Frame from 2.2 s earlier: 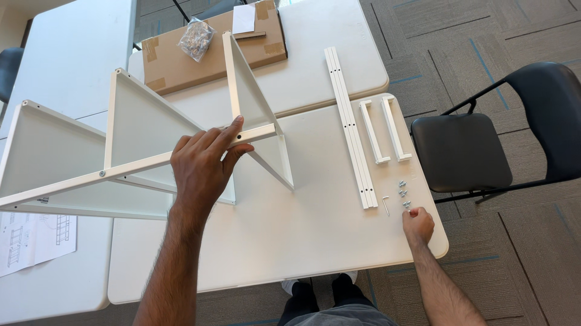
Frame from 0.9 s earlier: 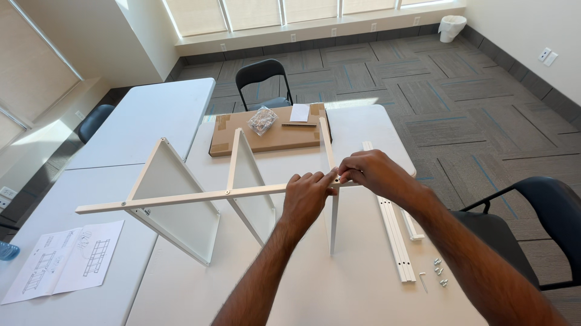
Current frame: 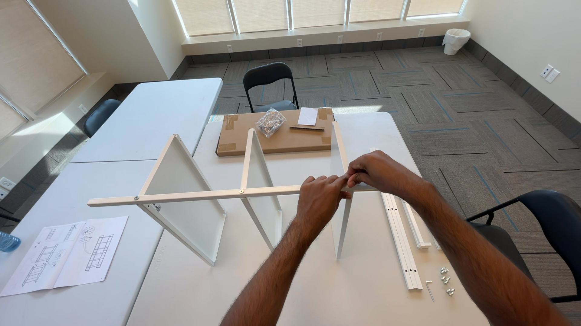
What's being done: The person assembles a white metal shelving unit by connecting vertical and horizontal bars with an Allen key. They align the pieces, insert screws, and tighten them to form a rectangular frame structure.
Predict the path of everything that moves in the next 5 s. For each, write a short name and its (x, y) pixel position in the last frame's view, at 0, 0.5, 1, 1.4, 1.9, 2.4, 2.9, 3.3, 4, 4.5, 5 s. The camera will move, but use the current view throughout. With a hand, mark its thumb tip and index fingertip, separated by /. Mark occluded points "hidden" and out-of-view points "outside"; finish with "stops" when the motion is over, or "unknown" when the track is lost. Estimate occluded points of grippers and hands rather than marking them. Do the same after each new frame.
right hand: (349, 180)/(352, 183) (349, 185)/(353, 185) (350, 184)/(356, 181) (355, 183)/(356, 180) (354, 186)/(350, 181) (350, 187)/(354, 181) (352, 182)/(352, 178) (351, 181)/(351, 179) (361, 185)/(355, 182) (353, 188)/(352, 188) (352, 189)/(356, 185)

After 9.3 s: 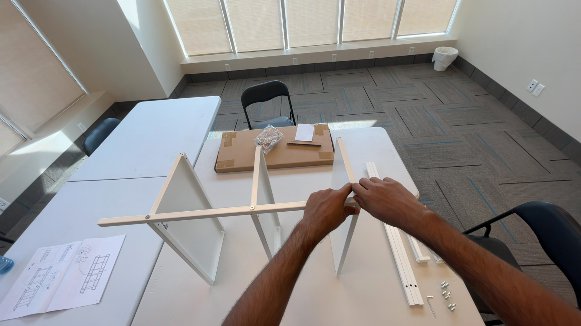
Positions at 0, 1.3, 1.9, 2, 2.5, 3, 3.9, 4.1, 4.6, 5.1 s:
right hand: (354, 199)/(361, 196) (361, 199)/(364, 195) (361, 200)/(364, 197) (360, 200)/(365, 196) (355, 195)/(363, 193) (364, 198)/(365, 196) (364, 190)/(369, 190) (364, 200)/(362, 198) (358, 198)/(360, 197) (369, 204)/(371, 195)

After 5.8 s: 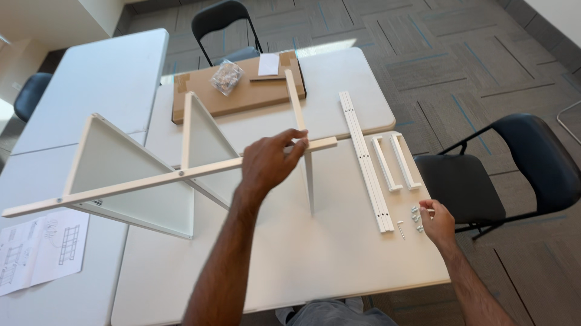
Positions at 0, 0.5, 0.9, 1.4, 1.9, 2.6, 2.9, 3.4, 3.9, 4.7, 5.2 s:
white metal shelving unit: (195, 170) (198, 170) (204, 166) (203, 166) (202, 166) (207, 166) (207, 166) (209, 165) (208, 165) (203, 166) (198, 168)
Allen key: (400, 229) (400, 229) (401, 222) (404, 221) (396, 159) (313, 136) (314, 137) (308, 139) (310, 136) (313, 131) (323, 132)
left hand: (304, 142)/(304, 139) (301, 138)/(302, 137) (307, 134)/(309, 135) (303, 133)/(306, 133) (308, 134)/(314, 132) (310, 137)/(319, 132) (311, 137)/(319, 131) (310, 137)/(320, 131) (293, 139)/(312, 115) (270, 141)/(262, 161) (273, 148)/(257, 163)
right hand: (420, 207)/(421, 202) (401, 232)/(401, 231) (399, 230)/(399, 234) (402, 229)/(404, 235) (402, 172)/(391, 161) (344, 138)/(336, 129) (341, 138)/(335, 130) (323, 144)/(325, 133) (315, 132)/(317, 131) (316, 131)/(319, 119) (335, 126)/(335, 127)

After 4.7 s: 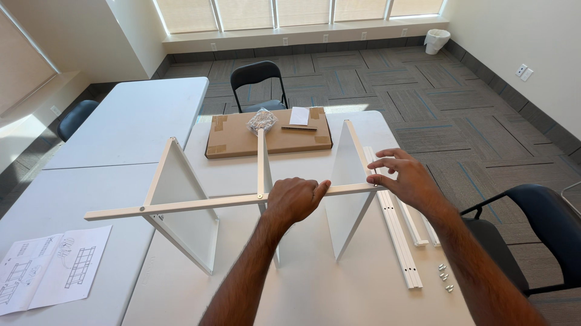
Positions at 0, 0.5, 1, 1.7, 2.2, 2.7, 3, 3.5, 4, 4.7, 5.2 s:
Allen key: (375, 176) (380, 178) (377, 183) hidden hidden hidden hidden (361, 175) stops
left hand: (330, 181)/(312, 200) (336, 187)/(310, 200) (335, 189)/(308, 201) (332, 189)/(307, 200) (332, 188)/(307, 200) (332, 188)/(306, 202) (334, 189)/(307, 202) (335, 188)/(308, 201) (335, 189)/(309, 202) stops
right hand: (368, 178)/(369, 168) (384, 175)/(383, 177) (380, 190)/(383, 181) (355, 198)/(356, 195) (339, 183)/(347, 176) (342, 166)/(354, 173) (350, 170)/(363, 173) (349, 200)/(369, 157) (354, 195)/(370, 156) (359, 196)/(369, 157) (366, 199)/(366, 158)

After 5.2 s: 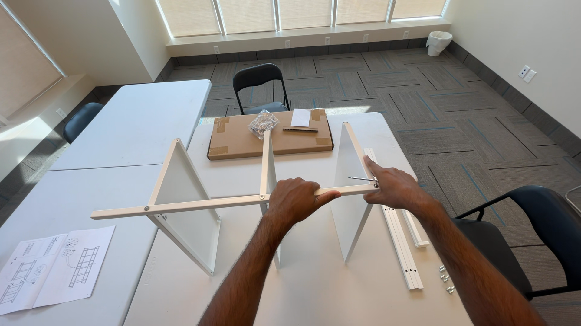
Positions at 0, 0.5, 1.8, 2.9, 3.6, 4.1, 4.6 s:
left hand: (339, 192)/(313, 203) (337, 191)/(311, 203) (336, 191)/(310, 203) (336, 191)/(311, 203) (335, 190)/(309, 202) (336, 188)/(315, 196) (362, 199)/(353, 151)
right hand: (366, 199)/(366, 158) (352, 180)/(359, 172) (351, 168)/(368, 182) (346, 171)/(347, 176) (346, 165)/(349, 165) (346, 167)/(351, 173) (351, 167)/(354, 183)

